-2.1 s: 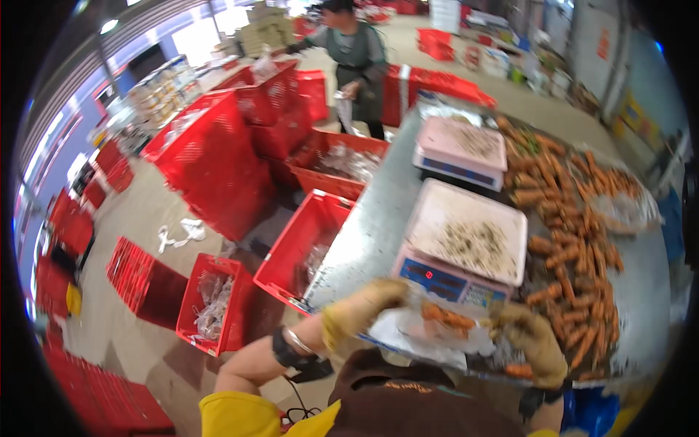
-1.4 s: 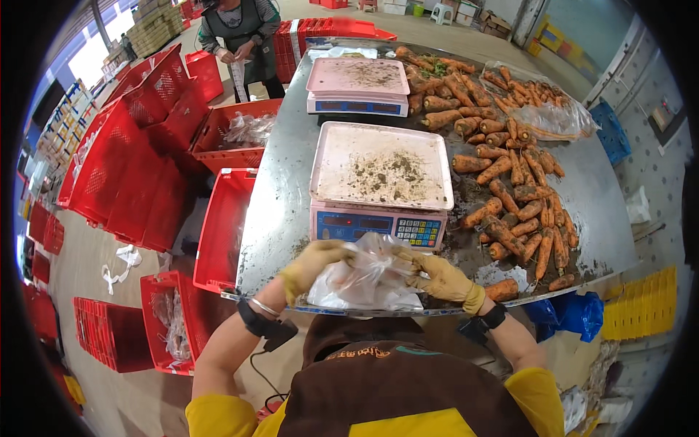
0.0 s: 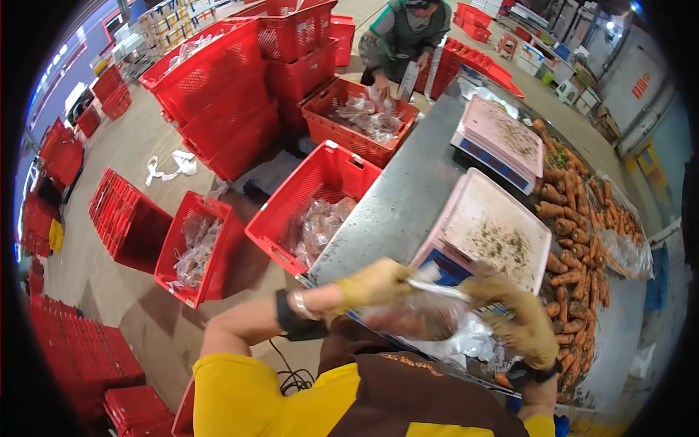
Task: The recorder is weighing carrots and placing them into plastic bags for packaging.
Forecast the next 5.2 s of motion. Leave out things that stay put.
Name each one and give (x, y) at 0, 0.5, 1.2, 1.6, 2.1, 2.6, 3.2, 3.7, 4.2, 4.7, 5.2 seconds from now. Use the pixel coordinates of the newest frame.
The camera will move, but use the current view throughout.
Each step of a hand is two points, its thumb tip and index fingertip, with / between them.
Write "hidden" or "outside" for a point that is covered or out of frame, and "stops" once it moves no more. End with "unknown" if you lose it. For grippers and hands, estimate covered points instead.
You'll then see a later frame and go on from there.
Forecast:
clear plastic bag of carrots: (415, 315) (285, 215) hidden hidden hidden hidden hidden hidden hidden hidden hidden
tapered muddy carrot: hidden hidden (550, 336) (537, 333) (549, 331) (558, 336) (522, 256) (516, 235) stops
thick muddy carrot: hidden hidden hidden (560, 352) (543, 350) (561, 358) (545, 300) (499, 253) (512, 257) stops
clear plastic bag: hidden hidden hidden hidden hidden hidden hidden hidden (425, 320) (545, 322) (485, 309)
left hand: (411, 289)/(419, 280) (287, 202)/(287, 202) (390, 214)/(389, 218) (516, 338)/(509, 330) (520, 346)/(513, 339) (542, 323)/(523, 342) (494, 268)/(503, 243) (497, 234)/(501, 225) (446, 248)/(449, 253) (431, 348)/(438, 338) (475, 301)/(472, 293)
right hand: (483, 316)/(478, 290) (459, 342)/(456, 333) (537, 339)/(549, 334) (532, 339)/(519, 324) (536, 355)/(541, 340) (578, 356)/(566, 339) (534, 319)/(557, 280) (496, 277)/(501, 246) (435, 323)/(439, 315) (542, 330)/(541, 318) (506, 309)/(508, 292)

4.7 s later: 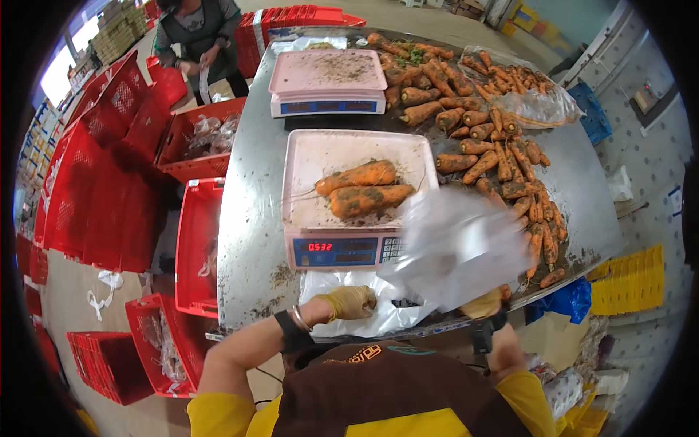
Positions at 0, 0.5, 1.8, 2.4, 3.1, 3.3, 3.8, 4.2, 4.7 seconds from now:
clear plastic bag: (459, 246) (370, 276) (352, 283) (342, 260) (356, 244) (365, 253) (365, 236) (353, 150) (351, 133)
left hand: (369, 322)/(373, 306) (351, 275)/(356, 260) (311, 266)/(322, 237) (310, 220)/(320, 221) (355, 263)/(344, 249) (361, 260)/(354, 259) (369, 278)/(330, 162) (259, 156)/(270, 112) (297, 135)/(301, 133)
right hand: (460, 256)/(450, 246) (395, 262)/(379, 249) (390, 267)/(375, 258) (427, 261)/(425, 237) (363, 263)/(360, 244) (382, 253)/(378, 240) (395, 215)/(395, 196) (423, 112)/(409, 79) (405, 126)/(396, 124)

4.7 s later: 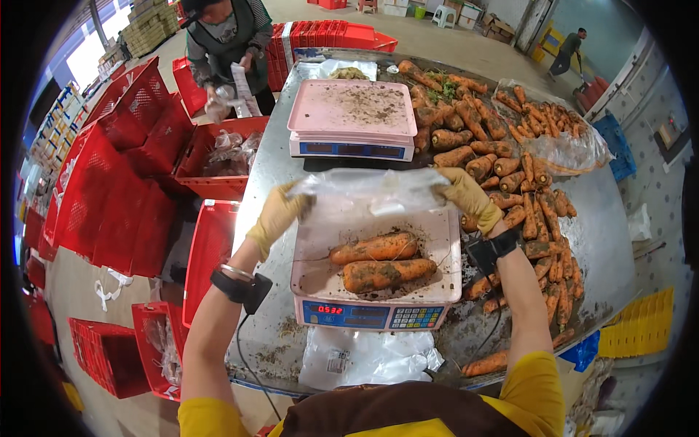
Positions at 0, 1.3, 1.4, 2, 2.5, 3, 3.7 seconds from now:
clear plastic bag: (371, 193) (376, 349) (374, 354) (408, 400) (398, 390) (383, 366) (375, 364)
left hand: (311, 192)/(316, 187) (310, 325)/(301, 320) (297, 336)/(289, 331) (341, 408)/(368, 384) (366, 378)/(375, 368) (333, 347)/(334, 359) (341, 343)/(351, 346)
right hand: (431, 188)/(421, 183) (443, 337)/(439, 322) (464, 336)/(456, 317) (474, 378)/(464, 350) (399, 401)/(377, 386) (439, 346)/(428, 332) (429, 340)/(425, 326)

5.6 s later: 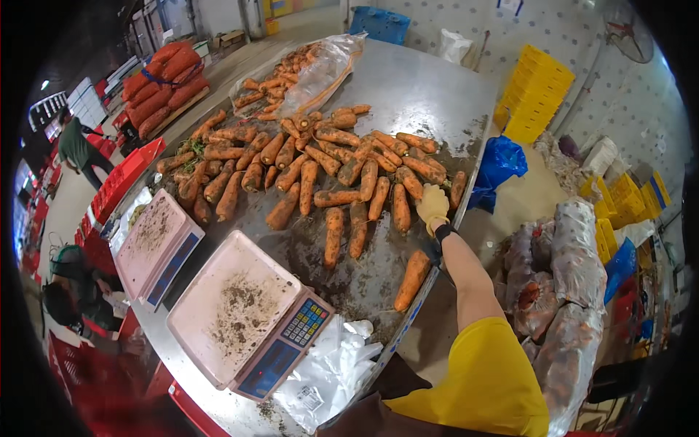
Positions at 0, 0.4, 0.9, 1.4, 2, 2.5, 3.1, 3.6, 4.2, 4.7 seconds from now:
long carrot with thin root: (414, 186) (413, 207) (383, 243) (363, 279) (238, 292) (220, 308) stops
short blunt carrot: (401, 208) (401, 208) (401, 208) (401, 208) (324, 285) (238, 323) stops
clear plastic bag: hidden hidden hidden hidden hidden hidden (300, 353) (276, 329) (273, 383) (269, 358)
left hand: outside/(192, 432) (333, 348)/(339, 339) (389, 281)/(375, 272) (351, 306)/(356, 311) (244, 315)/(231, 299) (208, 332)/(209, 319) (287, 397)/(292, 389) (316, 390)/(316, 359) (252, 413)/(251, 393) (280, 385)/(279, 381)
right hand: (419, 199)/(427, 188) (420, 206)/(406, 211) (383, 242)/(379, 212) (420, 204)/(409, 201) (347, 272)/(313, 263) (285, 355)/(272, 350) (319, 349)/(310, 348) (305, 319)/(274, 295) (301, 340)/(296, 347) (286, 384)/(279, 377)

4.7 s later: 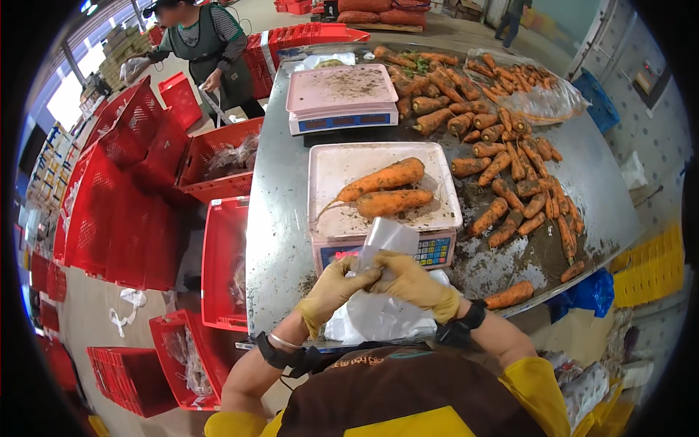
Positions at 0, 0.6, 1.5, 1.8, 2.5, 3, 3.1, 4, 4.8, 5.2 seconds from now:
long carrot with thin root: (382, 179) (382, 179) (382, 179) (387, 188) (380, 304) (377, 302) (383, 302) hidden hidden hidden
short blunt carrot: (394, 202) (394, 202) (394, 202) (400, 204) (408, 283) (414, 286) (425, 286) hidden hidden hidden
clear plastic bag: (384, 249) (380, 260) (374, 153) (390, 200) (403, 292) (404, 300) (406, 297) (384, 303) (388, 308) (393, 302)
left hand: (372, 277)/(367, 274) (353, 248)/(356, 194) (330, 170)/(330, 162) (356, 232)/(341, 210) (354, 282)/(348, 299) (314, 299)/(312, 296) (316, 290)/(322, 295) (351, 292)/(356, 287) (391, 293)/(398, 272) (373, 305)/(380, 289)
right hand: (376, 281)/(374, 271) (392, 255)/(378, 219) (428, 147)/(414, 145) (434, 219)/(429, 190) (444, 278)/(441, 278) (490, 284)/(480, 264) (489, 274)/(478, 253) (407, 302)/(391, 269) (409, 293)/(384, 277) (419, 279)/(410, 276)

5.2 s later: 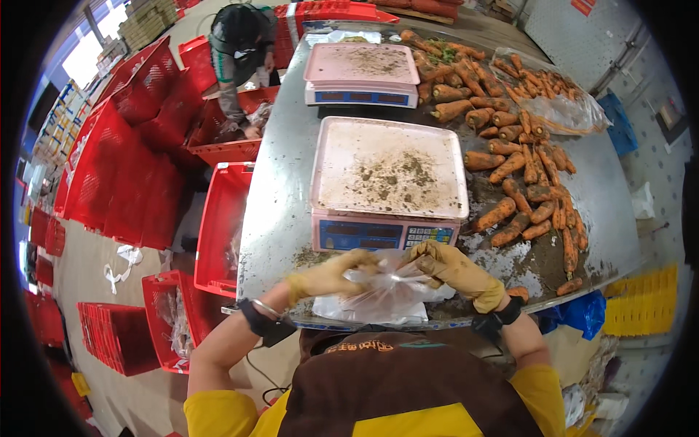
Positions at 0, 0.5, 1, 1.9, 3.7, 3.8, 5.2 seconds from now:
clear plastic bag: (388, 286) (247, 260) (215, 244) hidden hidden hidden hidden
stout orange carrot: (516, 295) (516, 295) (516, 295) (523, 275) (506, 269) (506, 269) (386, 196)
slender muddy carrot: hidden hidden hidden (590, 250) (525, 272) (525, 272) (406, 160)
left hand: (366, 286)/(376, 271) (224, 245)/(233, 242) (197, 225)/(201, 217) (390, 273)/(393, 274) (484, 260)/(493, 240) (473, 256)/(476, 234) (391, 170)/(403, 151)
right hand: (418, 266)/(409, 262) (444, 260)/(440, 245) (420, 280)/(418, 272) (513, 257)/(513, 250) (534, 283)/(517, 275) (534, 281)/(516, 275) (409, 206)/(399, 173)

